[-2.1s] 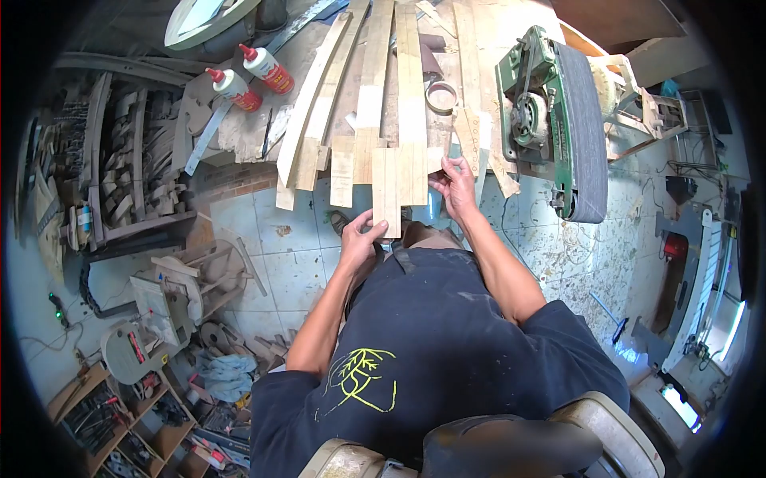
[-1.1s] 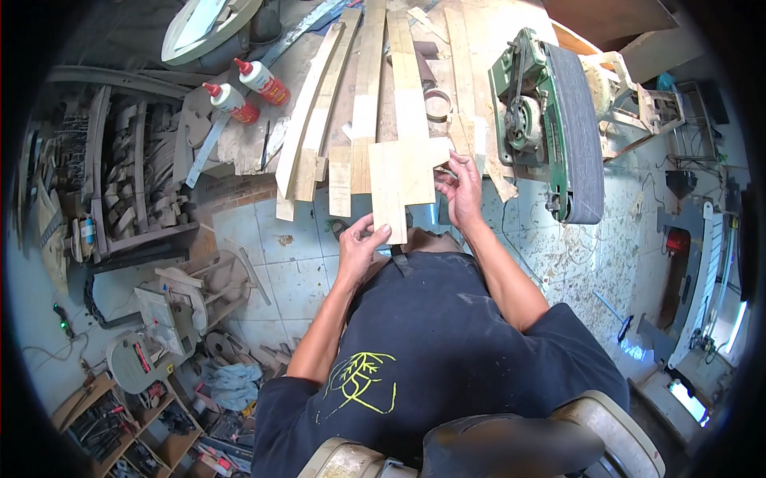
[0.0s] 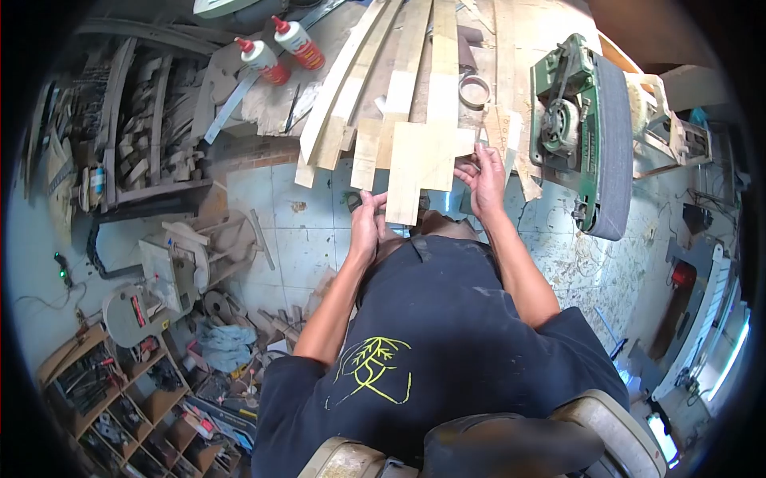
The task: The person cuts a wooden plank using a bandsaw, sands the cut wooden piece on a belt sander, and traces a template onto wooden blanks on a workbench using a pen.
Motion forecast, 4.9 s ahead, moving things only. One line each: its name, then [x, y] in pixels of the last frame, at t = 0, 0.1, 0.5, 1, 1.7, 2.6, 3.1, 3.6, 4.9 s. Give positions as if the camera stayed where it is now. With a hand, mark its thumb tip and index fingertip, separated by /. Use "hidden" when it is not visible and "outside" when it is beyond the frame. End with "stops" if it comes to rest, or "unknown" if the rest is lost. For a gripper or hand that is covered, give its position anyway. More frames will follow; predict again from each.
long wooden blank with stepped wide end: [442, 100] [442, 100] [441, 103] [442, 108] [441, 112] stops
small wooden block: [466, 142] [464, 142] [463, 145] [462, 149] [459, 153] [457, 156] [458, 156] [459, 157] [467, 157]
left hand: [363, 191]/[394, 195] [362, 191]/[392, 195] [365, 192]/[395, 197] [370, 192]/[398, 199] [379, 193]/[400, 199] [370, 193]/[397, 197] [368, 194]/[399, 199] [380, 191]/[402, 197] [385, 201]/[383, 195]
right hand: [480, 145]/[476, 155] [479, 145]/[475, 155] [479, 149]/[474, 156] [476, 154]/[473, 160] [468, 161]/[467, 157] [461, 167]/[464, 160] [460, 164]/[465, 159] [458, 164]/[464, 159] [466, 164]/[474, 160]

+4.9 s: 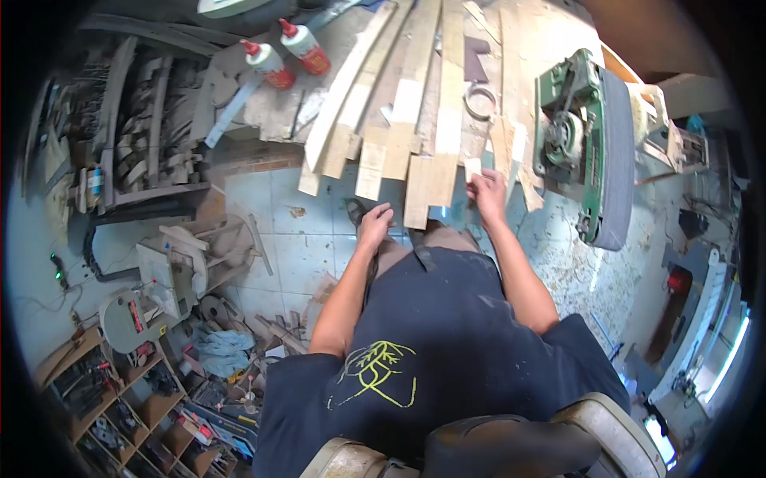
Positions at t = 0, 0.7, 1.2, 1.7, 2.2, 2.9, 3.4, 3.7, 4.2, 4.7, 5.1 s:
small wooden block: [473, 168] [409, 105] stops
white tapered template: [311, 105] [311, 105] [311, 105] [288, 100] [409, 205] [430, 186] [437, 177] stops
black pen: [296, 115] [296, 115] [296, 115] [278, 104] [397, 201] [489, 201] [455, 181] stops
left hand: [390, 211]/[388, 204] [284, 160]/[288, 163] [308, 126]/[292, 108] [288, 119]/[281, 120] [392, 219]/[382, 218] [412, 196]/[409, 192] [424, 195]/[417, 177] [426, 200]/[421, 181] [431, 199]/[427, 178] [430, 199]/[427, 177] [425, 199]/[421, 180]
right hand: [472, 175]/[479, 171] [410, 115]/[416, 104] [462, 206]/[478, 196] [441, 244]/[448, 234] [415, 229]/[399, 207] [487, 205]/[483, 193] [455, 185]/[461, 171] [458, 183]/[461, 171] [463, 179]/[463, 169] stops

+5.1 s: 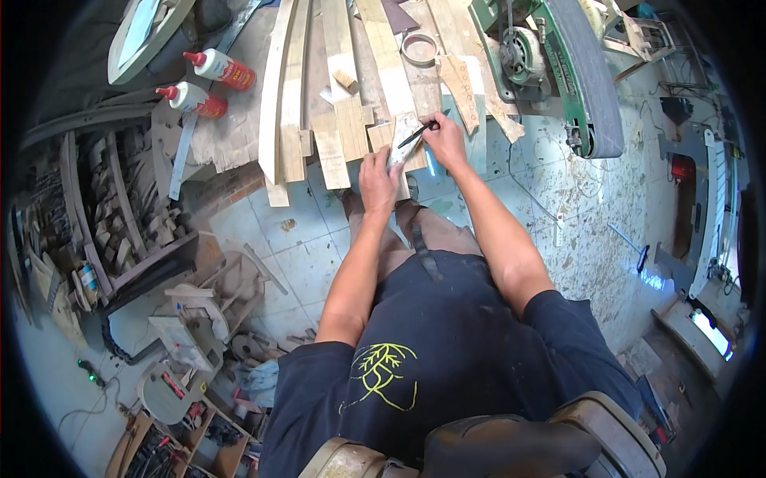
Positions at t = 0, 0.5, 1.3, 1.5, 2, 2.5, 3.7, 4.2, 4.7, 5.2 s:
left hand: [397, 168]/[385, 150] [391, 184]/[384, 174] [392, 183]/[380, 179] stops

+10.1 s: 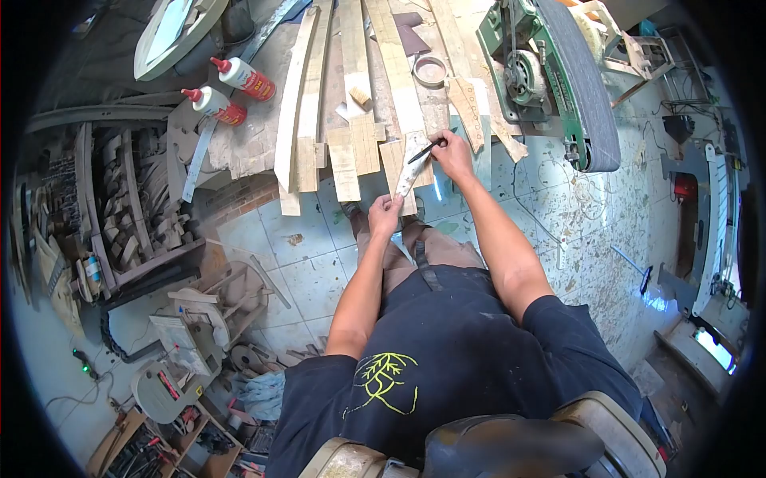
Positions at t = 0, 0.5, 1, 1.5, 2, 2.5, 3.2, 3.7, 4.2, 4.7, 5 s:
small wooden block: [360, 97] [360, 97] [360, 97] [360, 97] [360, 97] [360, 97] [360, 97] [360, 97] [358, 83] [444, 126] [435, 147]
white tapered template: [413, 160] [412, 160] [413, 161] [414, 160] [415, 159] [414, 160] [413, 162] [324, 174] [256, 141] [263, 139] [262, 139]
black pen: [426, 151] [425, 151] [425, 151] [426, 150] [425, 151] [425, 151] [426, 152] [372, 152] [327, 118] stops
left hand: [400, 196]/[393, 198] [400, 196]/[393, 198] [401, 196]/[392, 197] [402, 200]/[392, 197] [399, 198]/[393, 197] [399, 196]/[393, 197] [400, 196]/[388, 195] [332, 192]/[316, 185] [259, 152]/[247, 149] [258, 158]/[248, 155] [371, 191]/[365, 193]
right hand: [435, 148]/[433, 141] [436, 148]/[434, 141] [435, 148]/[434, 141] [436, 148]/[433, 140] [436, 147]/[434, 140] [435, 148]/[434, 141] [436, 147]/[432, 140] [375, 150]/[368, 142] [340, 101]/[334, 87] [436, 125]/[443, 109] [441, 148]/[446, 138]

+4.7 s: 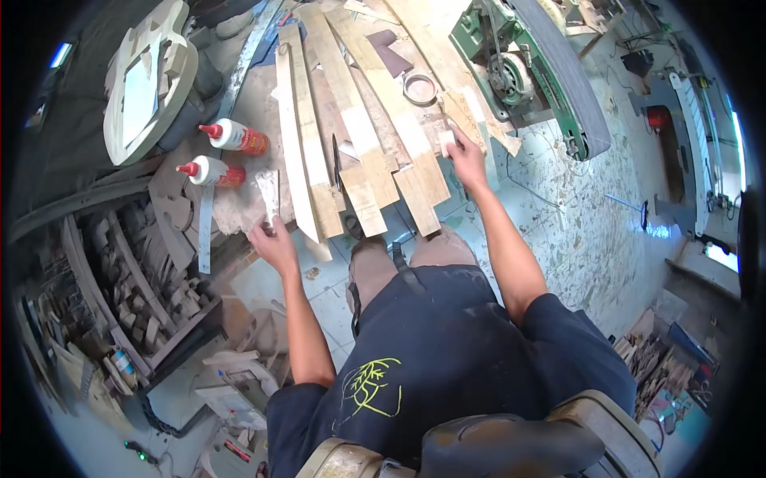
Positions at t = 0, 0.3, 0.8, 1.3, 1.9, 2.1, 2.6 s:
long wooden blank with stepped wide end: [410, 134] [410, 134] [411, 132] [412, 122] [380, 130] [378, 132] [367, 139]
small wooden block: [448, 142] [439, 161] [442, 156] [447, 148] [413, 163] [408, 167] [393, 176]
left hand: [278, 218]/[266, 217] [398, 221]/[389, 223] [424, 209]/[419, 214] [429, 209]/[424, 211] [381, 221]/[376, 221] [374, 221]/[370, 220] [375, 222]/[341, 224]
right hand: [444, 145]/[446, 128] [448, 162]/[449, 152] [449, 166]/[450, 149] [451, 164]/[453, 144] [416, 173]/[420, 159] [413, 177]/[415, 164] [398, 186]/[403, 172]

